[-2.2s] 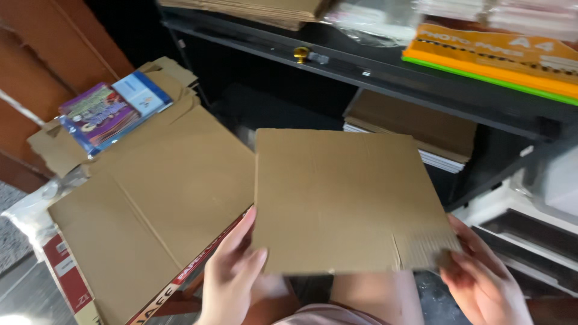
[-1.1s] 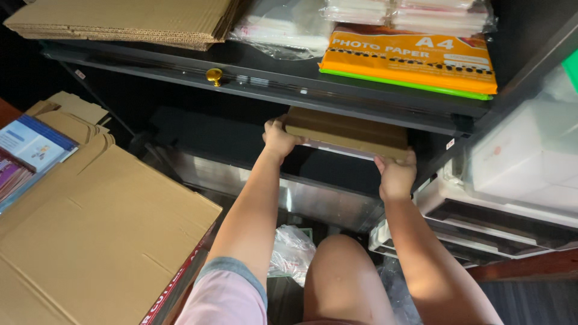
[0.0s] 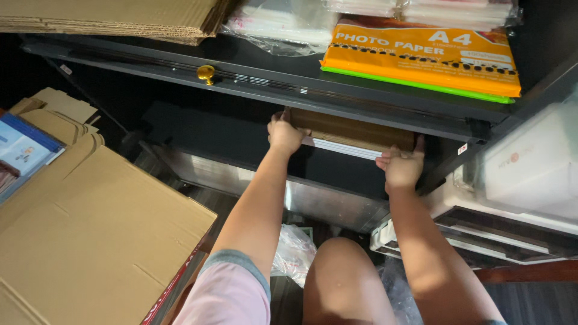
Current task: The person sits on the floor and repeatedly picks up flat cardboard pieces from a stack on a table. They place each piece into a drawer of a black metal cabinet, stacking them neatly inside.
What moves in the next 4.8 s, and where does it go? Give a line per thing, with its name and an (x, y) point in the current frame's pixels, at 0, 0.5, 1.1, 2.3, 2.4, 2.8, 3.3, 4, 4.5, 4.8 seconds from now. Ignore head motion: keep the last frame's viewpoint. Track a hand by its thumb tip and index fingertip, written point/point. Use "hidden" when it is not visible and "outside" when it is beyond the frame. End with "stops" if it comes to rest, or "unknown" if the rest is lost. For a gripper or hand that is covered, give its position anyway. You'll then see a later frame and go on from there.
small cardboard sheet: (354, 130) (302, 172) (302, 172) (302, 172) (302, 172) (302, 172) (302, 172) hidden hidden hidden
small cardboard sheet: (108, 9) (108, 9) outside (4, 23) outside outside (287, 276) (331, 149) (329, 135) (333, 130)
left hand: (315, 131)/(291, 105) (256, 178)/(236, 185) outside outside outside outside (207, 318)/(200, 278) (279, 136)/(260, 120) (313, 140)/(276, 107) (313, 132)/(289, 107)
right hand: (397, 142)/(426, 135) (313, 161)/(311, 153) (172, 34)/(208, 14) (229, 32)/(240, 16) (248, 54)/(252, 31) (378, 215)/(376, 160) (416, 288)/(417, 256) (393, 157)/(411, 148) (388, 139)/(405, 127) (391, 139)/(408, 121)

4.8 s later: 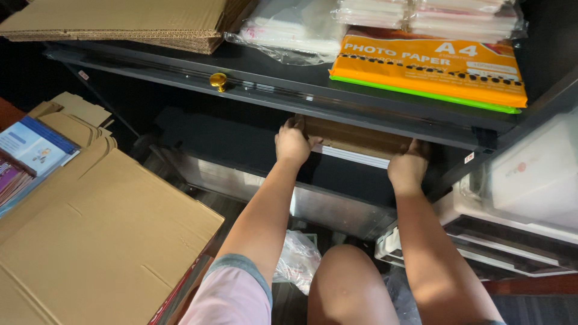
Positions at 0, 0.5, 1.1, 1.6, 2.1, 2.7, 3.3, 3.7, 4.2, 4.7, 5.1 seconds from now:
small cardboard sheet: (357, 137) (372, 135) (325, 253) (325, 253) (325, 253) (325, 253) (325, 253) (325, 253) (325, 253) hidden hidden
small cardboard sheet: (117, 14) (117, 14) (117, 14) (117, 14) outside (77, 16) (58, 232) (235, 303) (322, 211) (350, 155) (356, 147)
left hand: (327, 139)/(304, 114) (329, 139)/(309, 125) (305, 192)/(290, 173) (32, 78)/(26, 73) (12, 41)/outside outside outside outside (229, 237)/(230, 214) (278, 140)/(276, 135) (330, 149)/(298, 123)
right hand: (404, 148)/(421, 130) (405, 149)/(418, 141) (375, 156)/(378, 144) (255, 55)/(252, 54) (213, 19)/(229, 19) (235, 15)/(245, 16) (338, 185)/(330, 147) (423, 291)/(412, 245) (427, 245)/(426, 224) (385, 180)/(416, 162) (389, 161)/(418, 147)

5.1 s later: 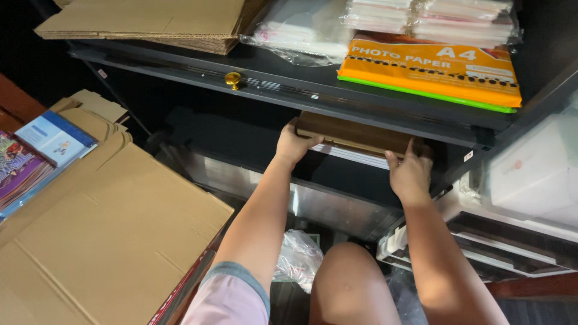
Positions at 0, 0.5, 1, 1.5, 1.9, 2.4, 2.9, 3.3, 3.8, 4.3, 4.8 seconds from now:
small cardboard sheet: (357, 135) (361, 131) (370, 131) (277, 129) stops
small cardboard sheet: (144, 16) (144, 16) (144, 16) (144, 16) (144, 16) outside outside (145, 58) (191, 162) (285, 218) (340, 181)
left hand: (334, 142)/(304, 118) (331, 138)/(306, 119) (331, 134)/(304, 119) (315, 151)/(294, 151) (111, 131)/(106, 130) (50, 5)/(30, 6) outside/(14, 19) (9, 111)/(5, 90) (56, 268)/(44, 226) (179, 302)/(160, 263) (258, 212)/(247, 202)
right hand: (388, 155)/(415, 142) (390, 147)/(416, 142) (389, 142)/(415, 144) (362, 157)/(382, 150) (270, 142)/(261, 136) (216, 20)/(248, 22) (235, 6)/(246, 13) (277, 73)/(283, 55) (345, 181)/(341, 142) (413, 278)/(410, 229) (430, 238)/(430, 211)

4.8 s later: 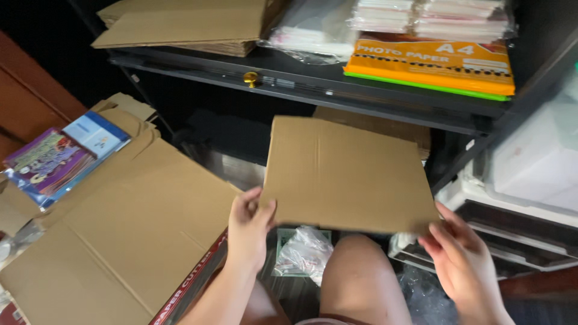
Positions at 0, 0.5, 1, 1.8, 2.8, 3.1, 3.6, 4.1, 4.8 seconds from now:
small cardboard sheet: (348, 176) (364, 135) (373, 131) (374, 125) (359, 137) stops
small cardboard sheet: (185, 23) (185, 23) (185, 23) (185, 23) (185, 23) (185, 15) (187, 22) (187, 82) (240, 207)
left hand: (271, 205)/(261, 196) (314, 139)/(296, 125) (341, 133)/(315, 112) (346, 130)/(325, 113) (96, 61)/(106, 64) (95, 31)/(69, 47) (102, 40)/(90, 42) (86, 143)/(72, 138) (151, 324)/(120, 312)
right hand: (436, 231)/(437, 207) (417, 162)/(433, 149) (406, 151)/(428, 142) (390, 139)/(420, 138) (268, 56)/(276, 47) (249, 29)/(280, 26) (255, 43)/(273, 30) (285, 100)/(287, 76) (369, 232)/(358, 197)

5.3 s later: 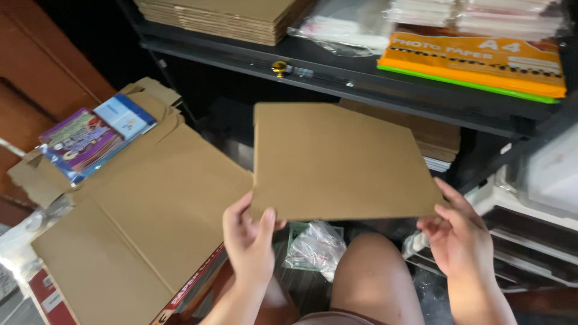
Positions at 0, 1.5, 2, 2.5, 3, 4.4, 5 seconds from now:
small cardboard sheet: (339, 164) (392, 128) (387, 129) stops
large creased cardboard sheet: (140, 221) (140, 221) (140, 221) (140, 221) (182, 210) (245, 110) (267, 110)
left hand: (271, 219)/(251, 203) (353, 120)/(337, 108) (352, 129)/(332, 118) (228, 253)/(226, 235) outside (195, 118)/(143, 115) (257, 134)/(227, 129)
right hand: (439, 213)/(437, 185) (442, 147)/(466, 139) (429, 154)/(465, 151) (350, 188)/(350, 175) (262, 182)/(262, 171) (311, 141)/(311, 129) (308, 142)/(317, 131)

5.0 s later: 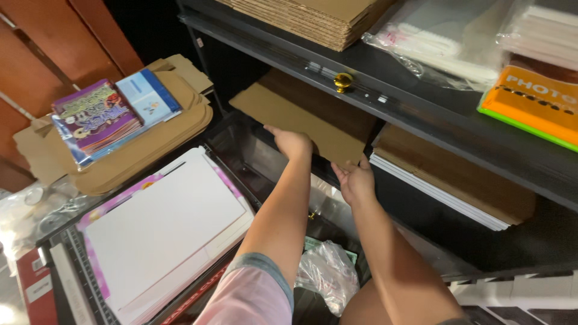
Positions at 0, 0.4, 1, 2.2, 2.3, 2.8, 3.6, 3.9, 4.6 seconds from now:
large creased cardboard sheet: (307, 113) (317, 126) (320, 122) (292, 165) stops
large plain cardboard sheet: (312, 7) (312, 7) (312, 7) (312, 7) (312, 7) (312, 7) (287, 11) (268, 18) (63, 264)
left hand: (293, 139)/(261, 127) (304, 140)/(288, 141) (317, 152)/(298, 143) (251, 93)/(247, 82) (241, 86)/(239, 78) (238, 101)/(242, 95) (180, 25)/(153, 18) (158, 37)/(139, 10) outside
right hand: (348, 160)/(360, 149) (353, 168)/(372, 156) (352, 167)/(360, 162) (337, 50)/(331, 40) (338, 28)/(336, 4) (347, 30)/(332, 26) (379, 74)/(402, 49) (379, 97)/(396, 64) (332, 271)/(317, 208)

